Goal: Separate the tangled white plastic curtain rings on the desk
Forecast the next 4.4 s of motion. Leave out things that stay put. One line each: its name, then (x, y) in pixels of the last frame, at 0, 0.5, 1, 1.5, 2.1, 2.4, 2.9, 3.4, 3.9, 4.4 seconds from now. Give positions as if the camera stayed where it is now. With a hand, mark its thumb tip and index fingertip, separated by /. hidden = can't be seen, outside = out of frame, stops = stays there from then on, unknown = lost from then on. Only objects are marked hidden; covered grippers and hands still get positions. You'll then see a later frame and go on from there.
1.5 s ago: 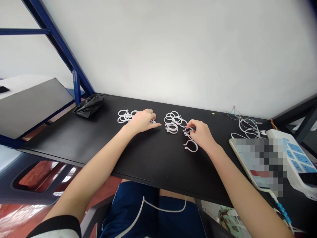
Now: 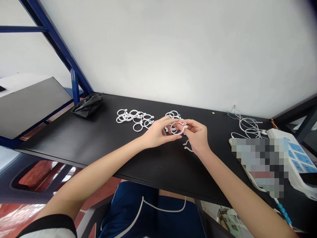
white plastic curtain ring: (177, 128) (172, 125) (170, 127) (167, 125) (166, 131) (166, 131) (165, 133) (165, 134) (153, 129) (153, 129)
left hand: (180, 137)/(183, 122) (176, 134)/(178, 122) (179, 135)/(178, 129) (177, 129)/(174, 127) (179, 133)/(172, 136) (178, 131)/(170, 134) (171, 126)/(167, 136) (171, 127)/(165, 137) (166, 126)/(154, 122) (160, 131)/(153, 122)
right hand: (177, 125)/(179, 123) (179, 125)/(179, 123) (178, 127)/(181, 124) (177, 128)/(174, 133) (175, 137)/(173, 144) (175, 137)/(171, 142) (174, 138)/(171, 145) (173, 139)/(171, 146) (186, 137)/(183, 134) (187, 141)/(182, 141)

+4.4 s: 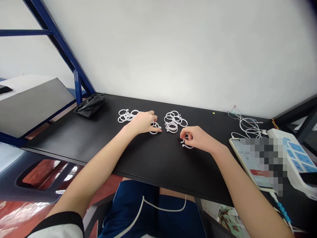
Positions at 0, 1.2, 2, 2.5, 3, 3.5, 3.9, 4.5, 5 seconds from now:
white plastic curtain ring: (188, 142) (173, 130) (169, 126) (169, 129) (167, 130) (167, 129) (166, 129) (164, 131) (164, 132)
left hand: (161, 131)/(154, 122) (178, 138)/(178, 129) (175, 132)/(174, 125) (176, 135)/(173, 131) (179, 136)/(170, 132) (177, 133)/(172, 131) (178, 137)/(171, 132) (177, 138)/(169, 133) (176, 137)/(168, 134)
right hand: (187, 141)/(183, 140) (180, 129)/(176, 125) (177, 129)/(177, 128) (179, 132)/(178, 138) (177, 134)/(179, 141) (176, 134)/(180, 142) (175, 135)/(178, 142) (174, 137)/(174, 143) (173, 139)/(171, 142)

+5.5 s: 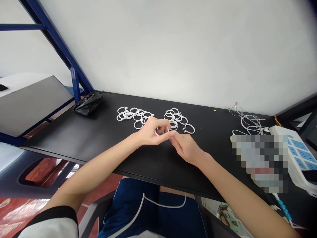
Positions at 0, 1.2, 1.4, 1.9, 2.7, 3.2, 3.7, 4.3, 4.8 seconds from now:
white plastic curtain ring: (162, 131) (152, 118) (154, 115) (154, 112) stops
white plastic curtain ring: (190, 129) (188, 130) (188, 131) (175, 119) (171, 118) (169, 118) (166, 120) (166, 123) (165, 124)
left hand: (176, 134)/(166, 134) (160, 120)/(153, 116) (160, 115)/(156, 114) (178, 134)/(180, 117) (177, 130)/(176, 120) (176, 130)/(175, 118) (176, 131)/(174, 125) (178, 131)/(173, 130) (175, 125)/(172, 132)
right hand: (171, 138)/(169, 143) (184, 130)/(190, 132) (186, 139)/(189, 135) (177, 127)/(179, 128) (178, 124)/(180, 123) (177, 127)/(177, 126) (175, 127)/(175, 128) (178, 130)/(182, 141) (175, 133)/(173, 142)

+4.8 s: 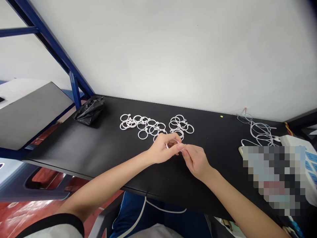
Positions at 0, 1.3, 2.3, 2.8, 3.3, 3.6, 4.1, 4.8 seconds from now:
white plastic curtain ring: (173, 145) (157, 127) hidden hidden hidden hidden hidden hidden
white plastic curtain ring: hidden (180, 138) (182, 138) (180, 140) (176, 143) (176, 145) (177, 147) (178, 150)
left hand: (185, 146)/(179, 148) (166, 128)/(159, 126) (184, 146)/(187, 133) (185, 145)/(187, 139) (188, 151)/(183, 145) (187, 150)/(182, 146) (188, 155)/(184, 150) (190, 158)/(184, 154)
right hand: (183, 150)/(180, 158) (183, 141)/(179, 143) (187, 145)/(189, 137) (189, 143)/(188, 142) (184, 148)/(184, 146) (187, 150)/(184, 154) (187, 152)/(183, 154) (188, 156)/(183, 160)

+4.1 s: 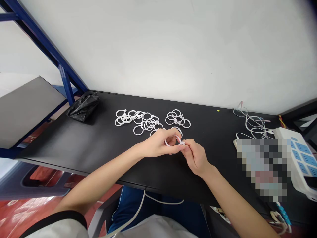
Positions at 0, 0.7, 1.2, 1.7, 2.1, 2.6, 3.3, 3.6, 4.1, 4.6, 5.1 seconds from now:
white plastic curtain ring: (173, 141) (174, 144) (165, 128) (156, 122) hidden hidden hidden hidden hidden hidden hidden
white plastic curtain ring: (176, 131) (176, 131) (176, 131) (176, 131) (176, 137) (177, 136) (179, 132) (175, 132) (174, 134) (174, 136) (174, 139)
left hand: (184, 148)/(180, 144) (186, 152)/(180, 148) (176, 133)/(171, 126) (164, 124)/(160, 119) (163, 125)/(157, 120) (170, 127)/(168, 123) (180, 147)/(184, 130) (179, 145)/(181, 134) (180, 146)/(180, 137) (185, 148)/(183, 138) (186, 146)/(181, 146)
right hand: (183, 146)/(179, 148) (184, 149)/(180, 154) (179, 143)/(177, 134) (177, 143)/(174, 141) (177, 142)/(176, 144) (178, 141)/(180, 143) (182, 139)/(180, 145) (180, 139)/(181, 140) (183, 139)/(183, 139) (184, 139)/(183, 140) (185, 143)/(183, 149)

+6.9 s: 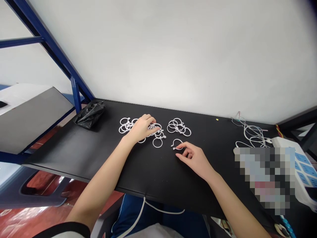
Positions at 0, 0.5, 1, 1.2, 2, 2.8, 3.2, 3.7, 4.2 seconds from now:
white plastic curtain ring: (177, 144) (176, 148) (182, 146) (182, 148) (176, 148) (174, 147) (174, 149) (173, 150) (173, 153)
left hand: (160, 128)/(155, 124) (173, 139)/(171, 133) (184, 157)/(190, 139) (184, 155)/(189, 144) (187, 156)/(185, 143) (185, 148)/(179, 148) (185, 148)/(178, 154) (183, 150)/(176, 156) (184, 150)/(175, 159)
right hand: (178, 154)/(178, 150) (177, 153)/(174, 154) (182, 150)/(182, 153) (180, 150)/(180, 153) (184, 149)/(184, 148) (182, 149)/(183, 150) (181, 153)/(183, 162) (181, 155)/(182, 164) (179, 158)/(178, 167)

